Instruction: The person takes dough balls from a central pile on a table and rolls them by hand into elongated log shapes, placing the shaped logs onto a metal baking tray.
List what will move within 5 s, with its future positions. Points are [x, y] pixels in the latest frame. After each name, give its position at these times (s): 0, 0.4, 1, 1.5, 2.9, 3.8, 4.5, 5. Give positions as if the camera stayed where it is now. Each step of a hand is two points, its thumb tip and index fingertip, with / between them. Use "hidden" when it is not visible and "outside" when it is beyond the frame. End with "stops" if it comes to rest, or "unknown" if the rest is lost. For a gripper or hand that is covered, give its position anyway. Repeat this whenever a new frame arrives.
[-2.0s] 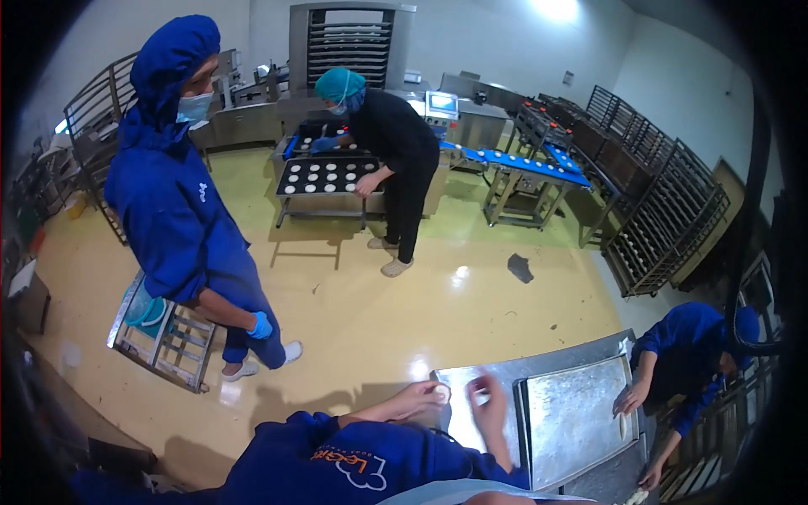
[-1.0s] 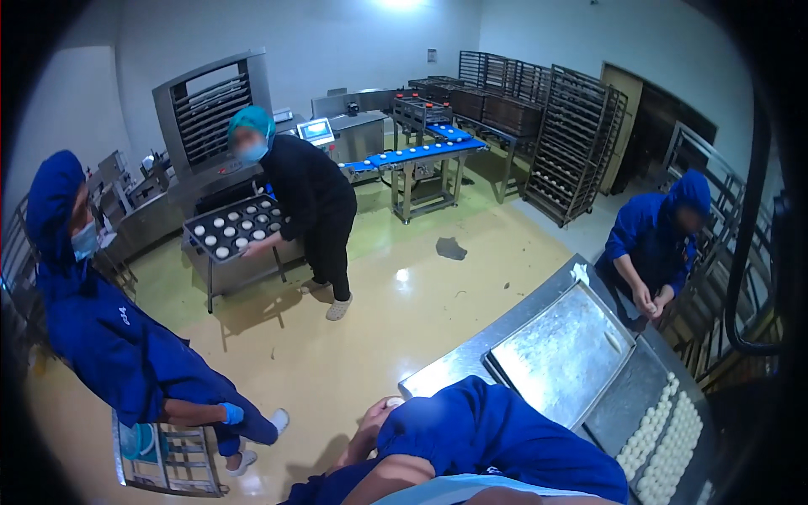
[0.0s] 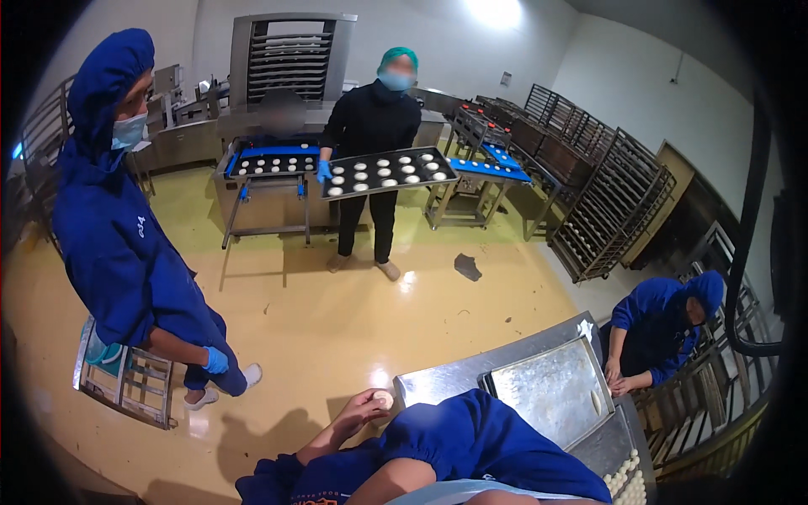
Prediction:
pale dough piece: [383, 400] [377, 401] [375, 398] [374, 399] [403, 401] [445, 420] [449, 416] [460, 434]
left hand: [382, 400]/[388, 394] [379, 401]/[385, 395] [374, 400]/[379, 393] [375, 401]/[379, 394] [397, 398]/[408, 388] [436, 416]/[440, 413] [446, 416]/[451, 410] [457, 429]/[462, 418]
right hand: outside outside [373, 495]/[340, 504] [373, 493]/[344, 504] [404, 409]/[402, 388] [443, 426]/[447, 415] [448, 420]/[452, 415] [459, 436]/[463, 435]

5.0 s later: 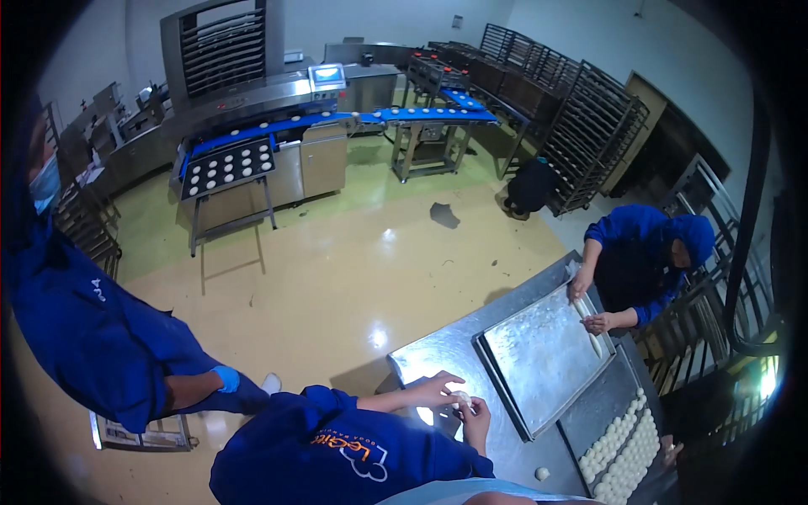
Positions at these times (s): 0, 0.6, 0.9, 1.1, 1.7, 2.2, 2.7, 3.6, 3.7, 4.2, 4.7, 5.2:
pale dough piece: [462, 400] [472, 409] [475, 419] [476, 421] [470, 422] [471, 421] [469, 424] [447, 436] [443, 443] [476, 418] [471, 419] [465, 421]
left hand: [458, 397]/[461, 383] [470, 405]/[473, 400] [469, 414]/[475, 409] [473, 415]/[479, 411] [447, 411]/[459, 410] [449, 425]/[466, 419] [446, 423]/[459, 420] [441, 437]/[450, 432] [441, 443]/[446, 440] [467, 420]/[477, 405] [458, 411]/[476, 397] [449, 414]/[468, 406]
right hand: [461, 401]/[466, 399] [471, 411]/[476, 410] [479, 424]/[486, 421] [481, 430]/[488, 426] [472, 451]/[479, 439] [461, 442]/[471, 429] [462, 447]/[473, 432] [446, 442]/[466, 427] [445, 446]/[464, 433] [467, 424]/[486, 408] [467, 406]/[485, 389] [467, 428]/[484, 416]

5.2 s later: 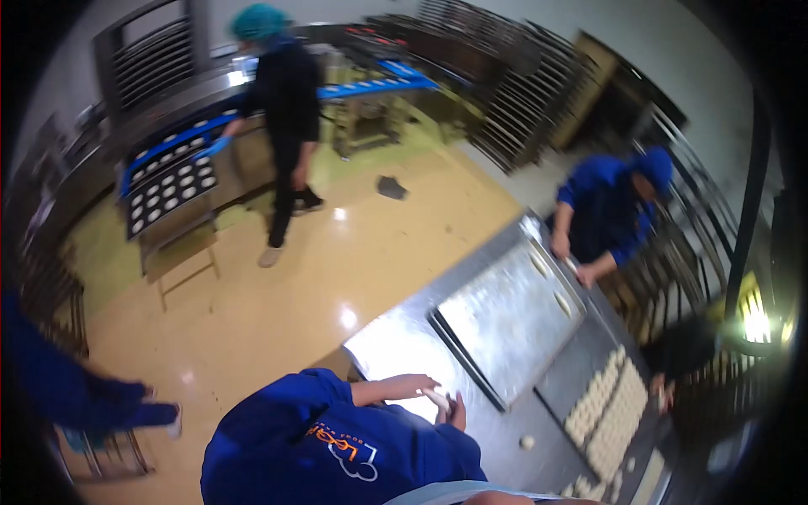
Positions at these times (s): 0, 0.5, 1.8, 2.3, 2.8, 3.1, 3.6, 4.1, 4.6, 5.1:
pale dough piece: [437, 399] [442, 409] [452, 405] [444, 409] [448, 409] [446, 407] [433, 418] [437, 417] [469, 327] [465, 326]
left hand: [419, 394]/[437, 383] [429, 402]/[439, 394] [434, 391]/[446, 385] [429, 409]/[454, 387] [433, 403]/[446, 389] [438, 402]/[457, 382] [418, 414]/[446, 400] [417, 413]/[435, 404] [454, 323]/[469, 314] [451, 318]/[463, 313]
right hand: [440, 405]/[455, 391] [443, 426]/[459, 413] [458, 418]/[468, 406] [442, 414]/[462, 397] [449, 417]/[466, 401] [448, 412]/[473, 394] [430, 423]/[454, 400] [433, 425]/[459, 399] [465, 339]/[490, 315] [466, 343]/[482, 322]

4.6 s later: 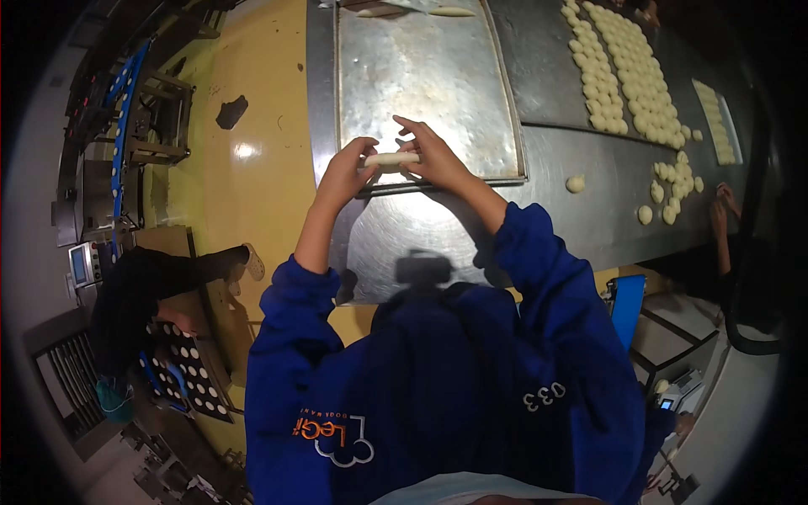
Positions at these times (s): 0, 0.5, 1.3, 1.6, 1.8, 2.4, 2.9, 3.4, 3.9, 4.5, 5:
pale dough piece: [576, 184] [576, 184] [576, 184] [576, 184] [576, 184] [566, 180] [564, 196] [463, 239] [445, 246] stops
left hand: [377, 168]/[377, 144] [371, 163]/[374, 145] [356, 162]/[354, 156] [351, 158]/[349, 153] [345, 158]/[344, 152] [416, 251]/[414, 224] [428, 242]/[428, 225] [449, 226]/[458, 217] [442, 249]/[442, 231] [441, 250]/[447, 239] [434, 239]/[441, 232]
right hand: [406, 166]/[396, 120] [412, 162]/[400, 128] [415, 154]/[417, 152] [405, 160]/[412, 157] [417, 166]/[424, 154] [549, 189]/[564, 162] [553, 199]/[550, 187] [462, 251]/[457, 216] [450, 244]/[450, 229] [439, 249]/[443, 238] [448, 248]/[445, 236]

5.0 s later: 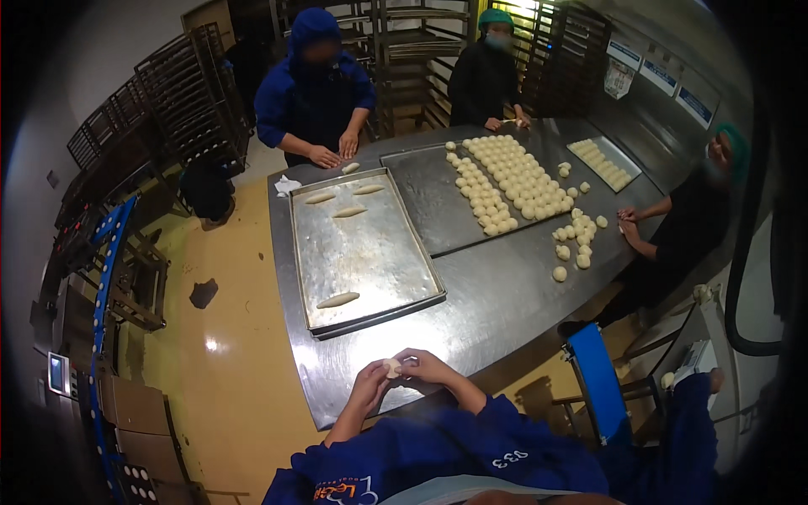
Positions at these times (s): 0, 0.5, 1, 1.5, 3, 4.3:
pale dough piece: [393, 367] [398, 363] [396, 355] [392, 356] [401, 389] [397, 379]
left hand: [385, 366]/[390, 361] [396, 367]/[394, 356] [383, 365]/[384, 360] [363, 372]/[366, 357] [398, 398]/[392, 372] [393, 390]/[387, 359]
right hand: [398, 369]/[393, 362] [403, 365]/[402, 357] [413, 359]/[409, 354] [432, 352]/[423, 338] [409, 393]/[393, 362] [405, 384]/[396, 354]

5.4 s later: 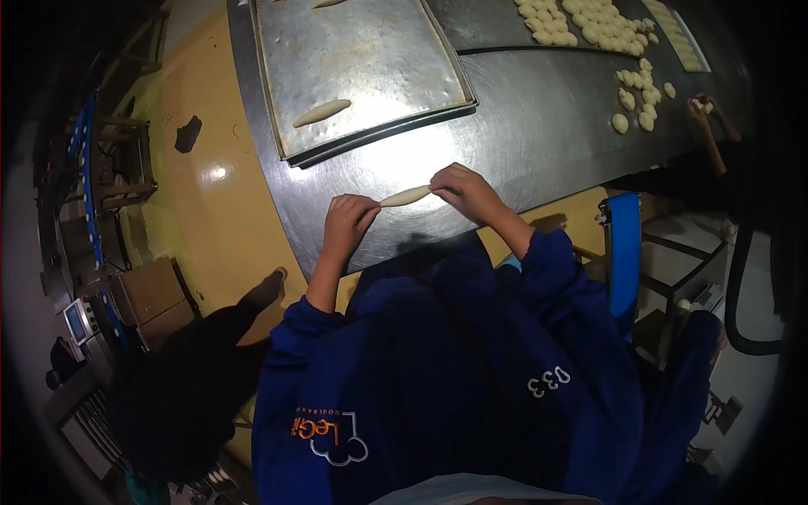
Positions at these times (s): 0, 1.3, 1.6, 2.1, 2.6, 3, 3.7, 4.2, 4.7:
pale dough piece: [405, 197] [412, 219] [409, 210] [410, 114] [417, 80] [414, 70] [409, 74] [405, 80] [405, 80]
left hand: [378, 211]/[375, 205] [405, 222]/[399, 183] [397, 217]/[389, 186] [388, 134]/[385, 105] [389, 112]/[384, 86] [378, 107]/[375, 95] [361, 115]/[363, 98] [330, 123]/[335, 101] [398, 175]/[389, 149]
right hand: [436, 194]/[434, 185] [421, 214]/[404, 172] [426, 210]/[411, 171] [425, 125]/[398, 78] [425, 100]/[399, 60] [420, 85]/[396, 54] [438, 92]/[419, 62] [501, 147]/[504, 128] [493, 135]/[496, 123]

